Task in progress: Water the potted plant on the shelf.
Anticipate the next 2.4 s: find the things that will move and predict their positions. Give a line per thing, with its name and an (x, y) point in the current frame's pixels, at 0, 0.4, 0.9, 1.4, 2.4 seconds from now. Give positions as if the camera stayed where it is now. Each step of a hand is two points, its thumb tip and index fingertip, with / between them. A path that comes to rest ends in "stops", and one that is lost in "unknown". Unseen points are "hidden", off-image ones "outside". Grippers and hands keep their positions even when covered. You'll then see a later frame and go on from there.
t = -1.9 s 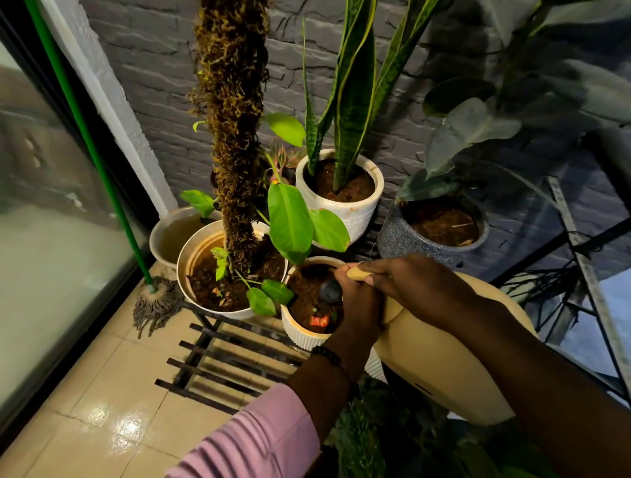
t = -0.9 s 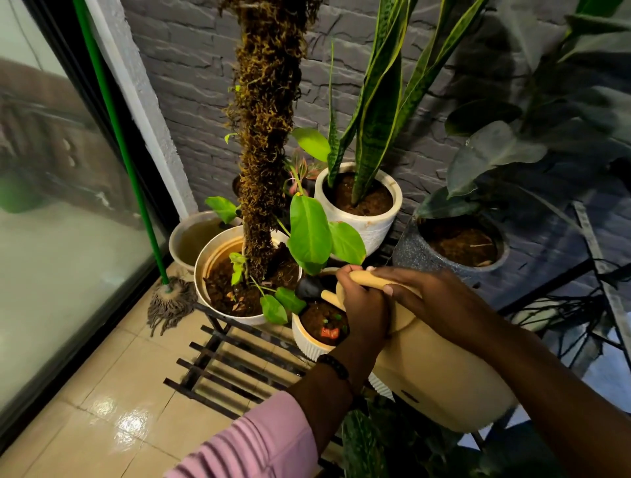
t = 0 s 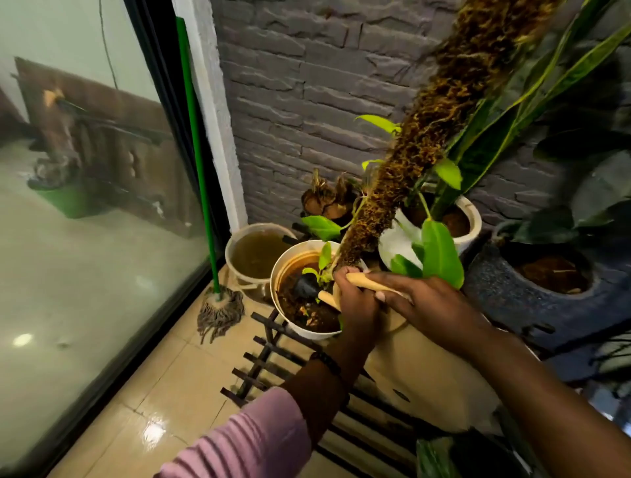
beige watering can: (419, 373) (382, 362) (375, 358) (381, 363) (287, 265)
left hand: (364, 276)/(365, 273) (315, 263)/(327, 268) (314, 265)/(325, 267) (341, 272)/(335, 267) (306, 189)/(304, 179)
right hand: (378, 294)/(364, 268) (320, 285)/(309, 261) (314, 280)/(304, 256) (336, 281)/(326, 256) (296, 189)/(297, 166)

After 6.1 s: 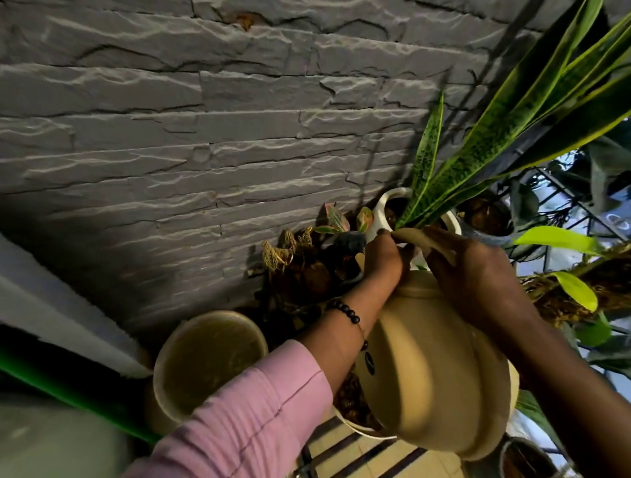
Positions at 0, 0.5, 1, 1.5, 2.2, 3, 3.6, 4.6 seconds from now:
beige watering can: (429, 360) (433, 341) (427, 346) (389, 388) (373, 434) outside outside outside
right hand: (428, 248)/(420, 220) (412, 223)/(400, 206) (412, 236)/(406, 213) (425, 359)/(427, 357) (400, 417)/(393, 404) outside outside outside

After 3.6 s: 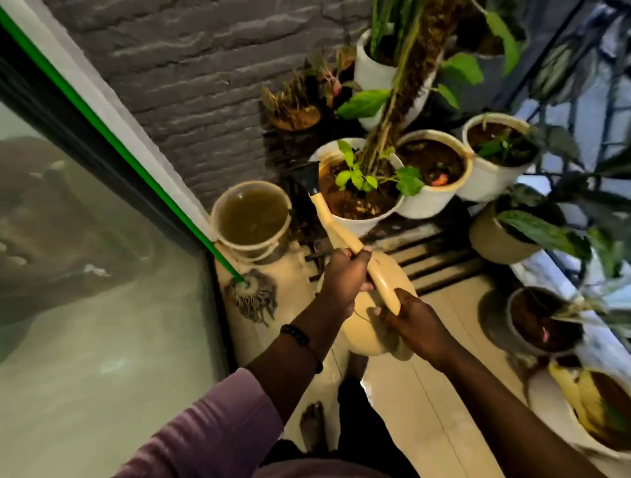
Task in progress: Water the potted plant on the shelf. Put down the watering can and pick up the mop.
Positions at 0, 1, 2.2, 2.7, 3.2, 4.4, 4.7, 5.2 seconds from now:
beige watering can: (373, 304) outside outside outside outside outside outside hidden
left hand: (368, 250)/(370, 252) outside unknown
right hand: (376, 308)/(380, 302) outside outside outside outside outside outside outside

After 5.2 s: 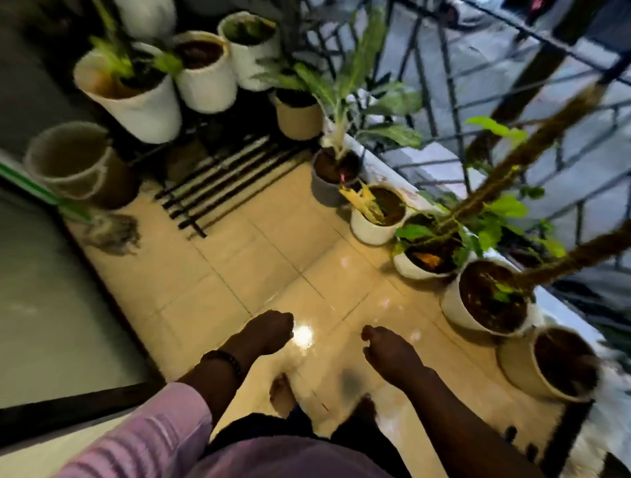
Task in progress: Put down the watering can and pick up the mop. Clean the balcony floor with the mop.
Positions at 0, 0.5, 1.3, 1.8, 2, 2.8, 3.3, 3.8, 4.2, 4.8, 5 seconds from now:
green-handled string mop: (30, 187) (30, 187) (30, 187) (30, 187) (30, 187) outside outside outside outside outside outside
left hand: (290, 330)/(284, 327) (200, 260)/(199, 248) (45, 211)/(46, 218) outside outside outside outside outside outside outside outside
right hand: (365, 345)/(362, 331) (271, 245)/(268, 235) (105, 171)/(108, 171) outside outside outside outside outside outside outside outside

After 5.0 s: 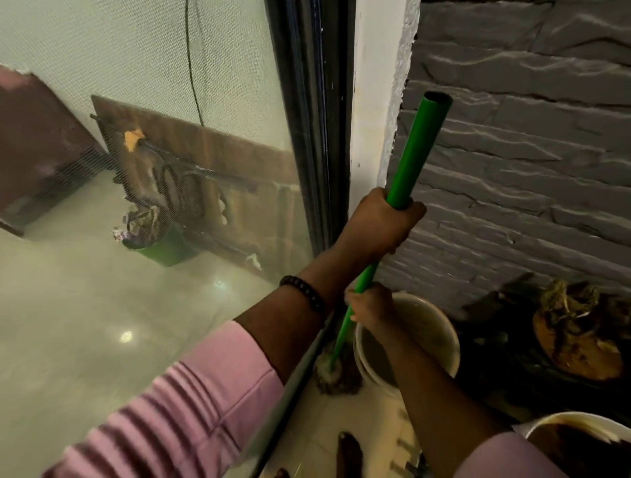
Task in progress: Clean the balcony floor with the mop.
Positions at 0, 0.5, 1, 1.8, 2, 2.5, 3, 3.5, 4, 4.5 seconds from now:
green-handled string mop: (366, 279) (394, 334) (406, 357) (413, 422) (408, 418) (363, 405) (406, 463) outside outside outside
left hand: (417, 209)/(405, 225) (414, 288)/(389, 317) (442, 372)/(416, 399) outside outside outside outside outside outside outside
right hand: (345, 291)/(355, 294) (371, 361)/(377, 358) (370, 394)/(383, 395) outside outside outside outside outside outside outside

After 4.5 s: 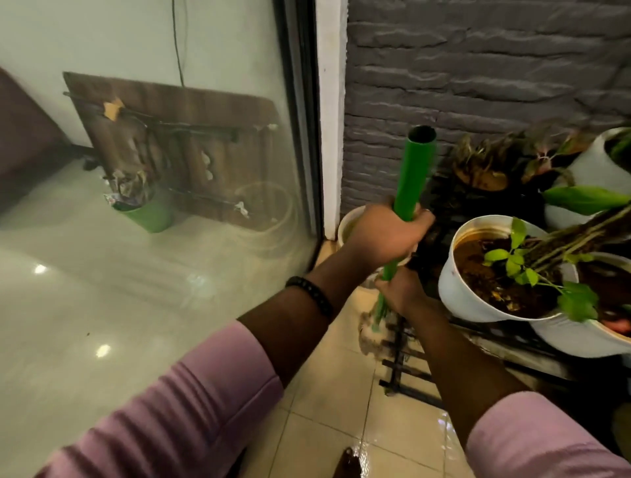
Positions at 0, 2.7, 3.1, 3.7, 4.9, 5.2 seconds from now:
green-handled string mop: (390, 271) outside outside outside outside outside
left hand: (427, 218)/(412, 231) outside outside outside unknown
right hand: (375, 281)/(381, 281) outside outside outside outside outside

